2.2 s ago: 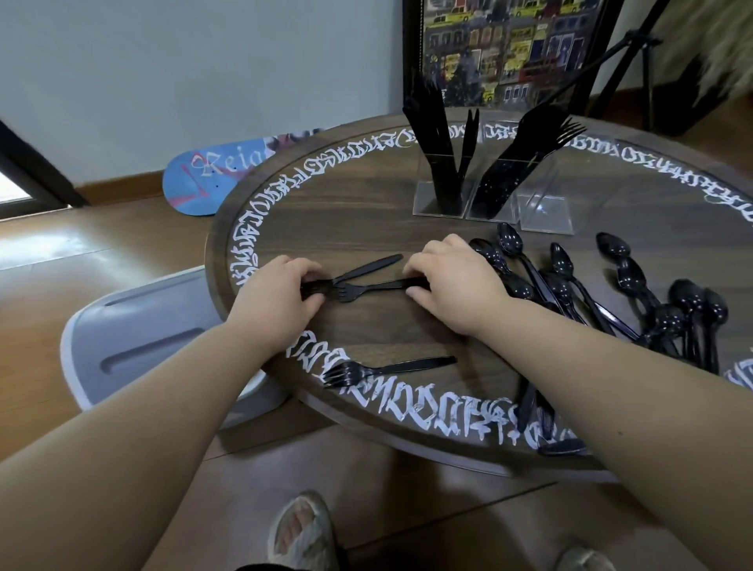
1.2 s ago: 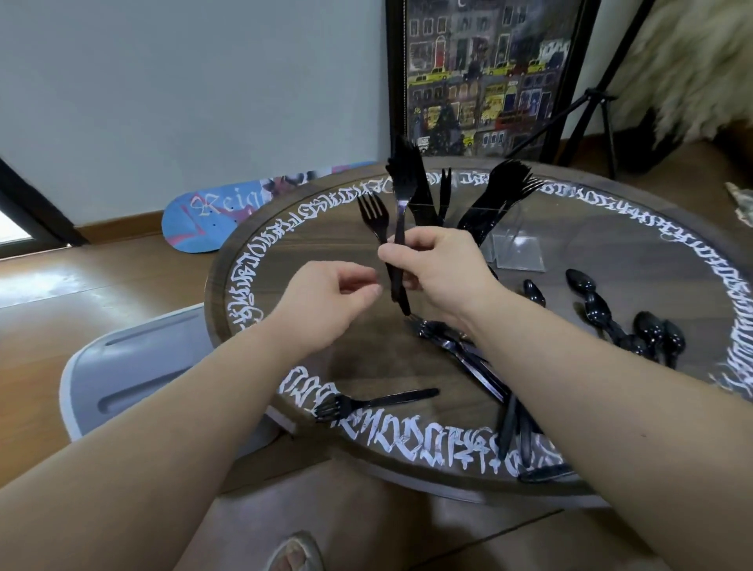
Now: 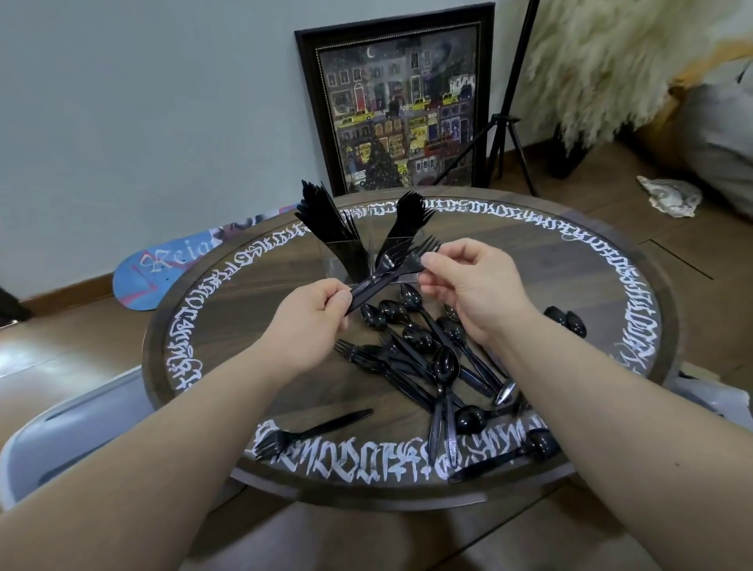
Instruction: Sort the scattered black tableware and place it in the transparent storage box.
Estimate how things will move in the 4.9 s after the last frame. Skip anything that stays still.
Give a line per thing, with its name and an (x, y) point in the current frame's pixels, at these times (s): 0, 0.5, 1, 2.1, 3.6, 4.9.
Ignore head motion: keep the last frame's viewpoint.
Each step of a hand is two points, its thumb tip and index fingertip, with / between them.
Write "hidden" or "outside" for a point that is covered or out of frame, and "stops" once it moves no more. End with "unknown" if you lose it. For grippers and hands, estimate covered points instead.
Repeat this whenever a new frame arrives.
black plastic fork: (376, 276) (385, 275) (421, 237) hidden hidden hidden
black plastic fork: (391, 276) (390, 274) (425, 235) hidden hidden hidden
bunch of black plastic forks: (384, 371) (384, 371) (384, 371) (384, 371) (364, 348) (355, 332)
left hand: (344, 290)/(346, 319) (361, 285)/(374, 300) (390, 262)/(392, 238) (373, 293)/(375, 243) (364, 343)/(370, 351) (343, 333)/(361, 340)
right hand: (423, 260)/(433, 259) (424, 257)/(419, 245) (465, 213)/(460, 201) (439, 236)/(440, 198) (367, 359)/(363, 354) (357, 349)/(363, 347)

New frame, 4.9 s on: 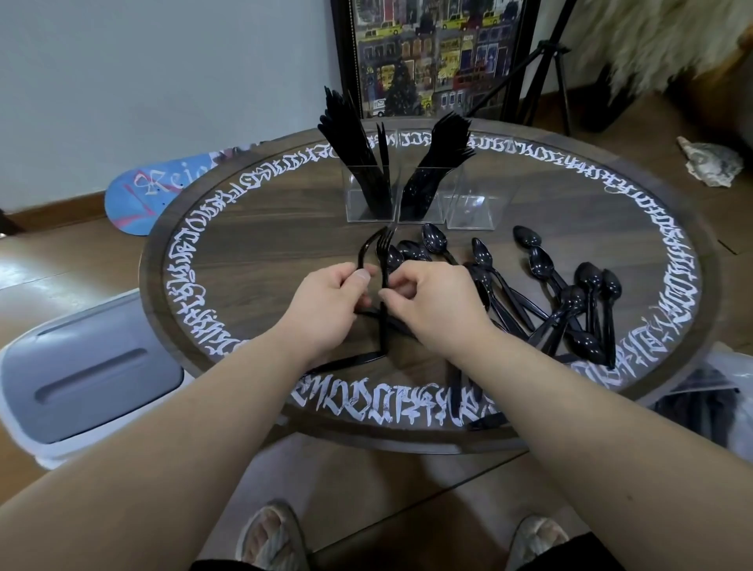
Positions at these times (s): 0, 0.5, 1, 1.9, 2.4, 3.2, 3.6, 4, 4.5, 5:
bunch of black plastic forks: (376, 268) (342, 273) (268, 282) (310, 287) (401, 295) (470, 280) (429, 283) (380, 269) (392, 253) (416, 263)
black plastic fork: (341, 364) (341, 364) (341, 364) (377, 315) (461, 294) (534, 261) (476, 269) hidden hidden hidden
left hand: (363, 269)/(383, 278) (343, 274)/(343, 291) (258, 276)/(260, 294) (303, 283)/(306, 307) (390, 290)/(389, 315) (457, 280)/(467, 305) (421, 286)/(426, 300) (386, 268)/(385, 280) (402, 263)/(396, 276) (437, 282)/(424, 292)
right hand: (379, 287)/(384, 286) (393, 312)/(388, 308) (364, 334)/(360, 328) (396, 328)/(401, 332) (432, 309)/(440, 304) (489, 279)/(496, 278) (443, 297)/(449, 298) (435, 255)/(431, 261) (464, 254)/(462, 252) (464, 257)/(482, 265)

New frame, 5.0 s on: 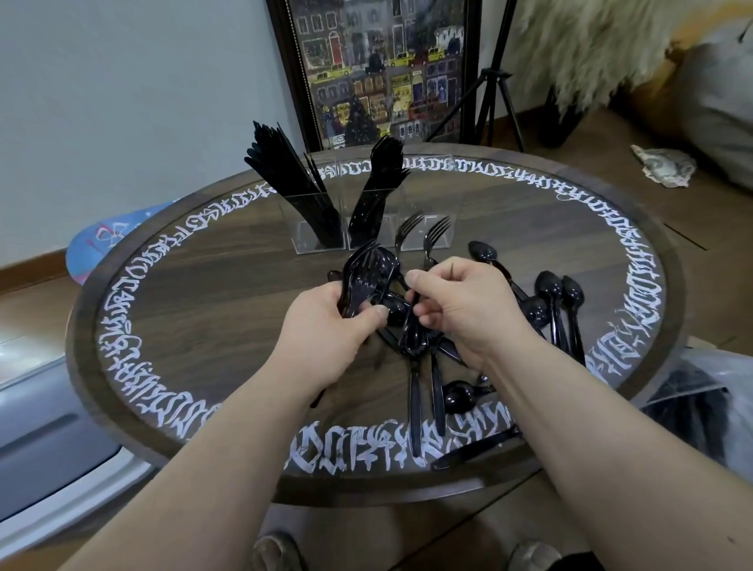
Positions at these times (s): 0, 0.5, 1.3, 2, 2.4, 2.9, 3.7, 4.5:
bunch of black plastic forks: (359, 288) (368, 290) (368, 283) (374, 294) (376, 295) (377, 293) (393, 281) (405, 136)
left hand: (381, 307)/(367, 319) (401, 314)/(389, 315) (368, 279)/(384, 291) (366, 285)/(383, 303) (370, 293)/(386, 317) (369, 290)/(388, 321) (387, 298)/(368, 324) (358, 226)/(359, 176)
right hand: (406, 277)/(424, 284) (398, 269)/(403, 274) (378, 281)/(380, 300) (402, 271)/(396, 273) (400, 274)/(395, 275) (400, 276)/(401, 270) (427, 255)/(409, 243) (460, 98)/(446, 82)

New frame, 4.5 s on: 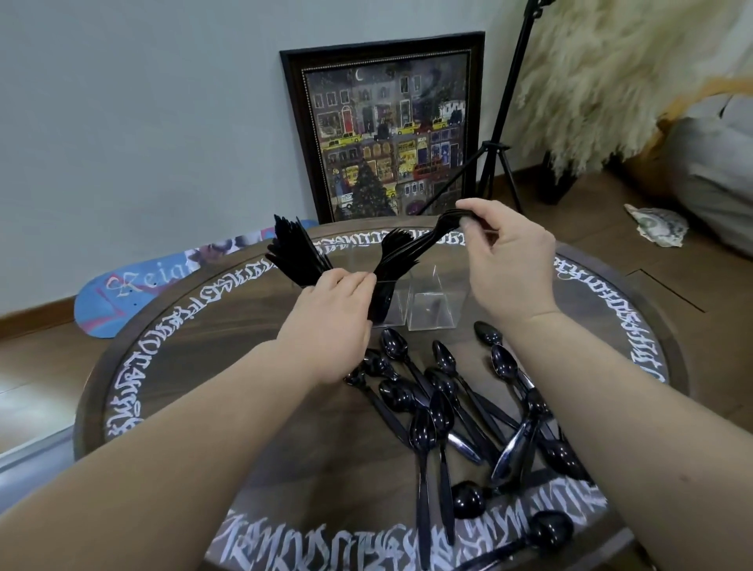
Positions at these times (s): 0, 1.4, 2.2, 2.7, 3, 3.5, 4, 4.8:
bunch of black plastic forks: (418, 247) (389, 273) (385, 281) (386, 288) stops
bunch of black plastic spoons: (422, 465) (422, 465) (422, 465) (422, 465) (422, 465) (422, 465) (422, 465) (405, 442)
left hand: (370, 318)/(371, 268) (363, 339)/(369, 283) (352, 343)/(355, 286) (350, 348)/(354, 289) (348, 350)/(352, 290) (360, 340)/(357, 279) (378, 422)/(378, 366) (408, 467)/(406, 468)
right hand: (469, 216)/(456, 200) (413, 253)/(401, 240) (398, 264)/(400, 220) (429, 289)/(442, 263) (426, 277)/(422, 274) (418, 277)/(415, 272) (461, 393)/(468, 391) (451, 439)/(458, 457)

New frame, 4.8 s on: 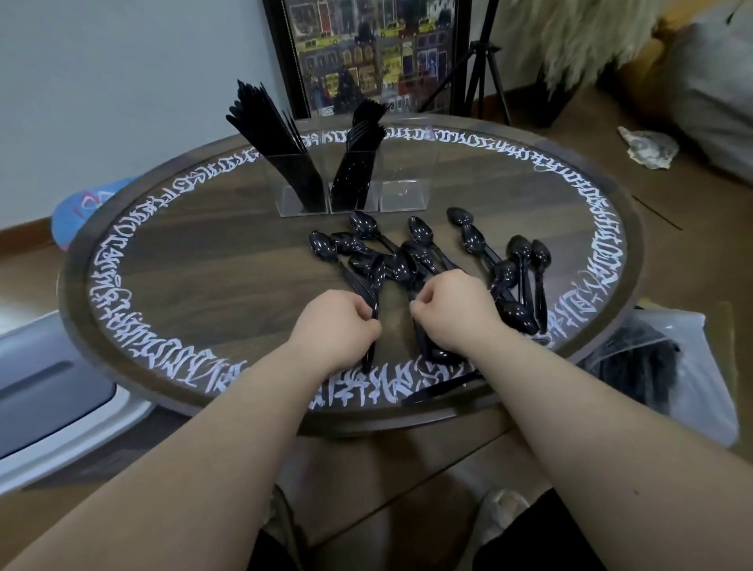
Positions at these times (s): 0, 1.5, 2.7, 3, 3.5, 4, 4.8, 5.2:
bunch of black plastic spoons: (374, 304) (340, 254) (322, 242) (348, 248) (358, 253) (379, 274) (454, 198) (467, 61)
left hand: (376, 319)/(374, 323) (346, 267)/(358, 283) (331, 269)/(336, 287) (348, 270)/(363, 288) (350, 268)/(359, 296) (380, 294)/(371, 314) (379, 217)/(369, 165) (374, 204)/(358, 143)
right hand: (416, 298)/(423, 315) (340, 301)/(351, 315) (392, 289)/(394, 290) (349, 301)/(366, 300) (355, 295)/(355, 305) (403, 249)/(389, 230) (492, 181)/(487, 159) (499, 39)/(488, 20)

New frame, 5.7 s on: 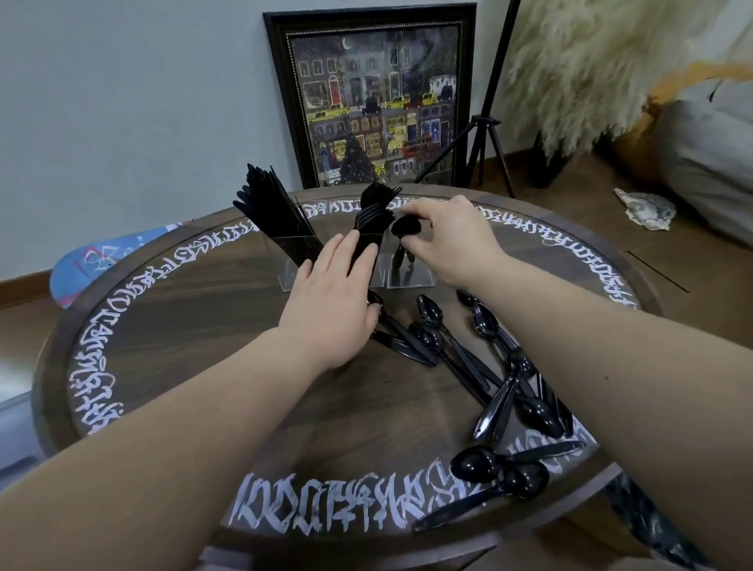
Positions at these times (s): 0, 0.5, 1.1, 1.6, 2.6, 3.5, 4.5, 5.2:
bunch of black plastic spoons: (397, 343) (397, 343) (362, 387) (350, 380) (286, 350) (317, 357) (321, 336) (323, 336)
black plastic spoon: hidden hidden hidden hidden (358, 377) (381, 351) (378, 332) (350, 360)
left hand: (377, 297)/(370, 235) (386, 376)/(385, 325) (348, 419)/(344, 356) (337, 408)/(339, 358) (280, 363)/(294, 380) (319, 373)/(340, 374) (341, 349)/(349, 359) (348, 348)/(356, 348)
right hand: (405, 234)/(400, 201) (421, 346)/(435, 321) (382, 404)/(383, 348) (388, 382)/(403, 381) (373, 391)/(384, 381) (397, 392)/(405, 391) (396, 353)/(405, 355) (355, 379)/(360, 372)

